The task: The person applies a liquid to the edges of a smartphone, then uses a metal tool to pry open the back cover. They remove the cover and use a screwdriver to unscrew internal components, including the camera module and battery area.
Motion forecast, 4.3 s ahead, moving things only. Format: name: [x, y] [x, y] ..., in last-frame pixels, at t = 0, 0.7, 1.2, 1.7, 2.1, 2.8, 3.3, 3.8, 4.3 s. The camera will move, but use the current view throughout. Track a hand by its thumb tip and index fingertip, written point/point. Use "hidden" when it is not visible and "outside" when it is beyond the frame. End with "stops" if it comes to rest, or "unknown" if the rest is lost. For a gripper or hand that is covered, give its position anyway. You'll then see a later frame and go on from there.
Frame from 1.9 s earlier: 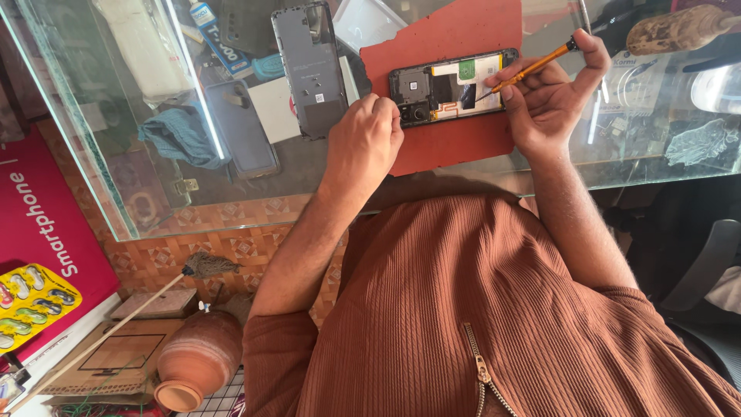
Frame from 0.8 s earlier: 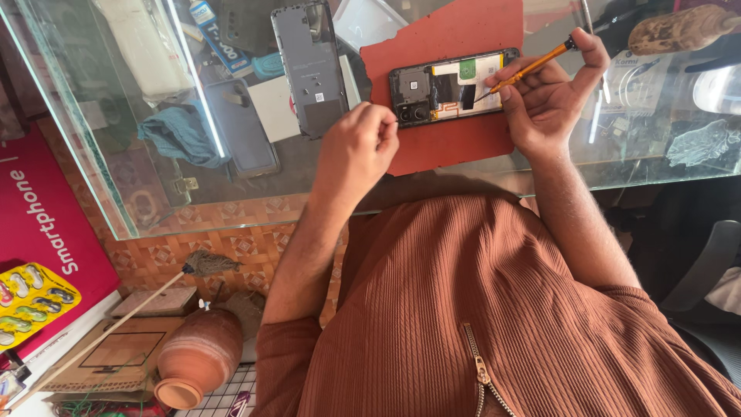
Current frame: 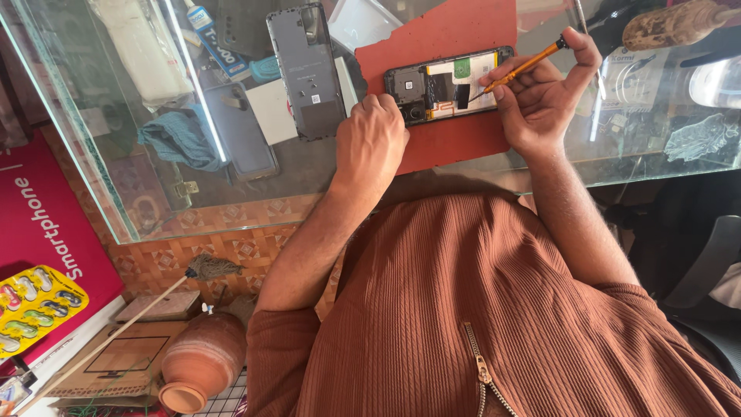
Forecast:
orange precision screwdriver: [522, 68] [522, 68] [522, 67] [523, 68] [522, 70] [519, 72] [520, 73] [527, 70] [584, 64]
left hand: [400, 127]/[382, 114] [390, 126]/[384, 122] [400, 122]/[382, 116] [382, 126]/[377, 120] [390, 124]/[383, 124] [392, 129]/[381, 124] [366, 121]/[357, 117] [305, 84]/[294, 74] [452, 123]/[460, 70]
right hand: [500, 85]/[568, 38] [500, 83]/[564, 42] [499, 85]/[563, 42] [501, 87]/[566, 44] [501, 87]/[567, 44] [497, 89]/[562, 45] [498, 90]/[564, 46] [507, 88]/[576, 44] [561, 71]/[643, 53]

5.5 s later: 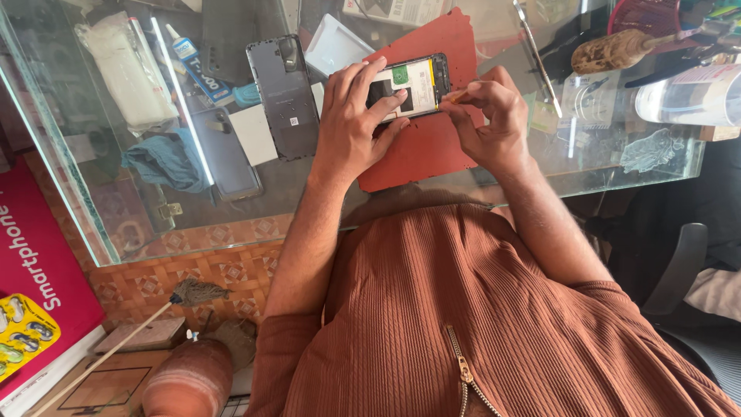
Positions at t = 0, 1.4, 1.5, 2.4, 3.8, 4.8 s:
orange precision screwdriver: [463, 96] [479, 100] [475, 102] [477, 100] hidden [456, 93]
opened smartphone with exposed battery: [391, 91] [398, 93] [399, 92] [398, 92] [257, 207] [393, 85]
red work mat: [411, 109] [424, 97] stops
left hand: [405, 121]/[400, 96] [407, 121]/[401, 96] [407, 121]/[401, 96] [408, 121]/[402, 95] [289, 217]/[272, 200] [428, 114]/[437, 93]
right hand: [448, 102]/[473, 79] [475, 108]/[503, 89] [472, 111]/[494, 95] [471, 110]/[498, 93] [297, 197]/[287, 180] [459, 99]/[477, 78]

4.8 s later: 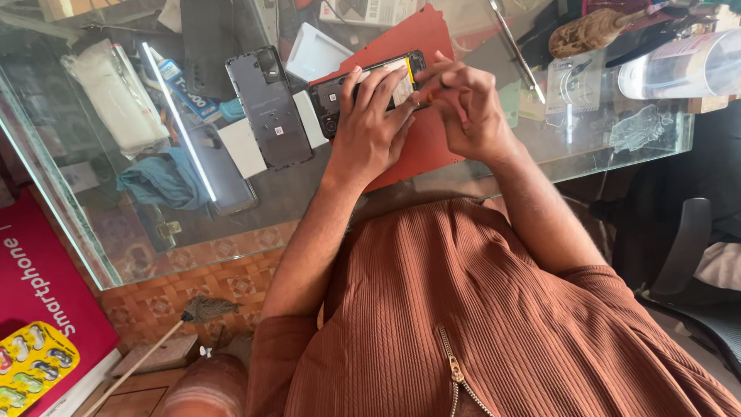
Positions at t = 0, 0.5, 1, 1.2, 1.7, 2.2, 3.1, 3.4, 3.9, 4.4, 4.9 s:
orange precision screwdriver: [431, 96] [429, 207] [432, 206] [428, 170] [497, 89] [466, 91] [444, 97] [443, 99] [451, 91] [450, 91] [476, 79]
left hand: [408, 118]/[414, 97] [423, 109]/[421, 101] [421, 92]/[415, 83] [421, 92]/[414, 85] [286, 121]/[276, 106] [374, 118]/[368, 89] [389, 121]/[379, 86] [388, 121]/[382, 88] [387, 121]/[384, 90] [415, 119]/[408, 91] [446, 108]/[438, 100]
right hand: [436, 102]/[448, 82] [459, 104]/[453, 92] [435, 193]/[425, 189] [446, 168]/[441, 167] [497, 92]/[511, 78] [465, 95]/[495, 85] [435, 105]/[452, 87] [445, 102]/[455, 83] [440, 95]/[458, 70] [433, 103]/[465, 71] [468, 91]/[516, 51]

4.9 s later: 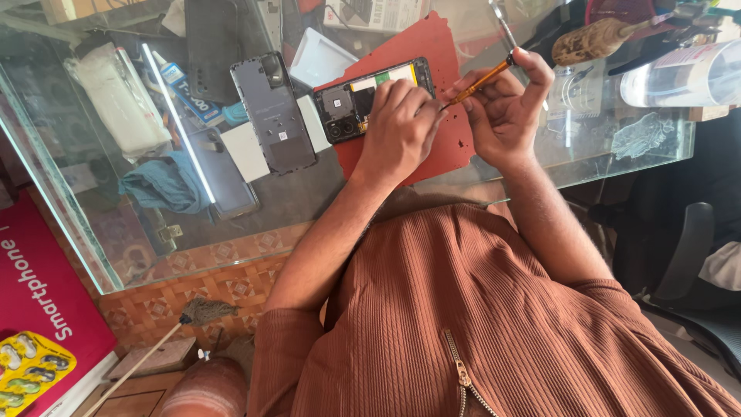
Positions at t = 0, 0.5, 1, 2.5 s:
orange precision screwdriver: [477, 85] [463, 72] [454, 80] [443, 82]
left hand: [447, 114]/[438, 106] [323, 115]/[316, 108] [297, 120]/[293, 98] [423, 128]/[409, 89]
right hand: [469, 97]/[517, 58] [450, 84]/[487, 51] [447, 95]/[466, 68] [437, 86]/[451, 67]

